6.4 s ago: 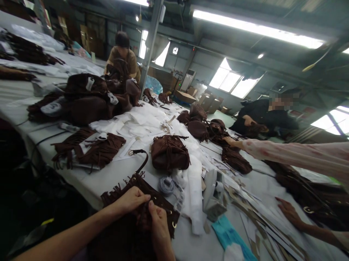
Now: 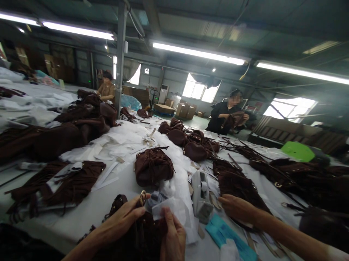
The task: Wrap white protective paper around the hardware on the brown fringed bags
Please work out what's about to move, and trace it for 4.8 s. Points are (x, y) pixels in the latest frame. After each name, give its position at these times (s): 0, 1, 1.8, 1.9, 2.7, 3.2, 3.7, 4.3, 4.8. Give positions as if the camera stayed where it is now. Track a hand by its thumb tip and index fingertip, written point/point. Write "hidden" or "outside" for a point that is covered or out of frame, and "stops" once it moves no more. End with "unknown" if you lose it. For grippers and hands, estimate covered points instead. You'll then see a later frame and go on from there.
brown fringed bag with buckle strap: (134, 236) (136, 242) (134, 240) (134, 241) (129, 241) (126, 231) (126, 216) (126, 218) (122, 219)
white protective paper sleeve: (170, 209) (172, 212) (165, 212) (166, 211) (164, 211) (170, 189) (162, 175) (160, 175) (158, 180)
left hand: (145, 207)/(151, 196) (148, 216)/(143, 225) (147, 215)/(149, 221) (142, 216)/(151, 213) (143, 214)/(148, 195) (144, 196)/(151, 185) (142, 185)/(144, 190) (140, 188)/(143, 191) (139, 187)/(144, 189)
right hand: (165, 207)/(160, 213) (169, 210)/(164, 214) (162, 211)/(152, 220) (163, 211)/(151, 217) (154, 214)/(145, 221) (155, 192)/(152, 190) (148, 181)/(144, 185) (150, 183)/(146, 188) (150, 186)/(148, 181)

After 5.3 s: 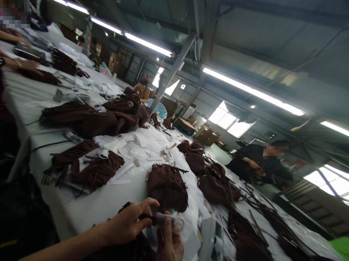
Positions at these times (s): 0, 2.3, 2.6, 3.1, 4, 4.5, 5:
brown fringed bag with buckle strap: (128, 248) (127, 245) (125, 241) (121, 235) (117, 224) (118, 222) (115, 219)
white protective paper sleeve: (176, 222) (174, 210) (173, 199) (162, 183) (152, 180) (153, 179) (157, 176)
left hand: (149, 221)/(159, 207) (152, 211)/(149, 212) (147, 207)/(149, 206) (147, 193)/(146, 194) (142, 189)/(142, 188) (140, 195)/(141, 196) (136, 194)/(137, 196)
right hand: (168, 219)/(165, 212) (154, 209)/(154, 206) (155, 201)/(151, 200) (148, 198)/(151, 195) (144, 192)/(146, 192) (148, 189)/(148, 189) (142, 193)/(141, 193)

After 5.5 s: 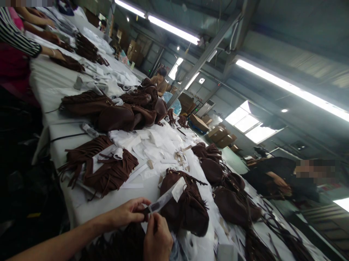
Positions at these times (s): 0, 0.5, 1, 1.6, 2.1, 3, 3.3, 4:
brown fringed bag with buckle strap: (124, 244) (124, 249) (124, 253) (119, 253) outside (121, 256) (121, 254) (124, 259)
white protective paper sleeve: (170, 195) (166, 200) (172, 207) (171, 210) (172, 211) (170, 200) (171, 199) (183, 227)
left hand: (147, 219)/(153, 209) (148, 217)/(148, 219) (142, 221)/(146, 215) (123, 212)/(114, 226) (137, 224)/(138, 229) (144, 210)/(145, 217) (141, 209)/(138, 215) (134, 217)/(132, 216)
right hand: (151, 216)/(146, 216) (160, 207)/(153, 210) (163, 204)/(159, 209) (162, 206)/(157, 213) (159, 210)/(156, 211) (156, 203)/(153, 201) (160, 202)/(159, 197) (182, 215)/(178, 211)

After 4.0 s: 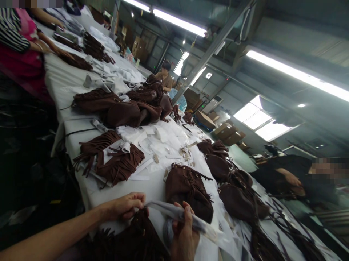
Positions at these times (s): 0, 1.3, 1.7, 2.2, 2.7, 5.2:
brown fringed bag with buckle strap: (134, 241) outside outside outside outside outside
white protective paper sleeve: (188, 217) (200, 251) outside (190, 221) (173, 207) outside
left hand: (142, 206)/(141, 205) (147, 224)/(139, 230) (152, 233)/(146, 240) (151, 238)/(143, 250) (147, 230)/(141, 236) (138, 216)/(140, 204)
right hand: (188, 206)/(184, 203) (227, 259)/(217, 241) outside/(198, 246) (180, 226)/(175, 221) (150, 228)/(143, 229) outside/(203, 250)

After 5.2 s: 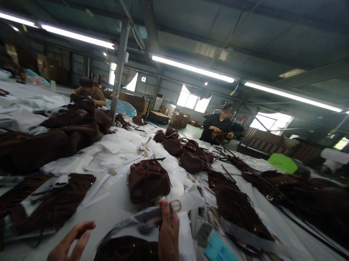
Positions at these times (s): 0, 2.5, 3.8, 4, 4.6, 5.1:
brown fringed bag with buckle strap: (130, 249) outside (145, 255) (149, 260) outside outside
white protective paper sleeve: (155, 214) (154, 228) (162, 221) (162, 223) (157, 223) (150, 227)
left hand: (95, 224)/(98, 214) (118, 252)/(122, 250) (155, 223)/(148, 236) (155, 228)/(148, 242) (148, 228)/(147, 234) (149, 235)/(149, 245)
right hand: (167, 201)/(157, 202) (176, 211)/(165, 212) (165, 224)/(160, 217) (168, 227)/(166, 215) (150, 232)/(142, 230) (163, 231)/(155, 243)

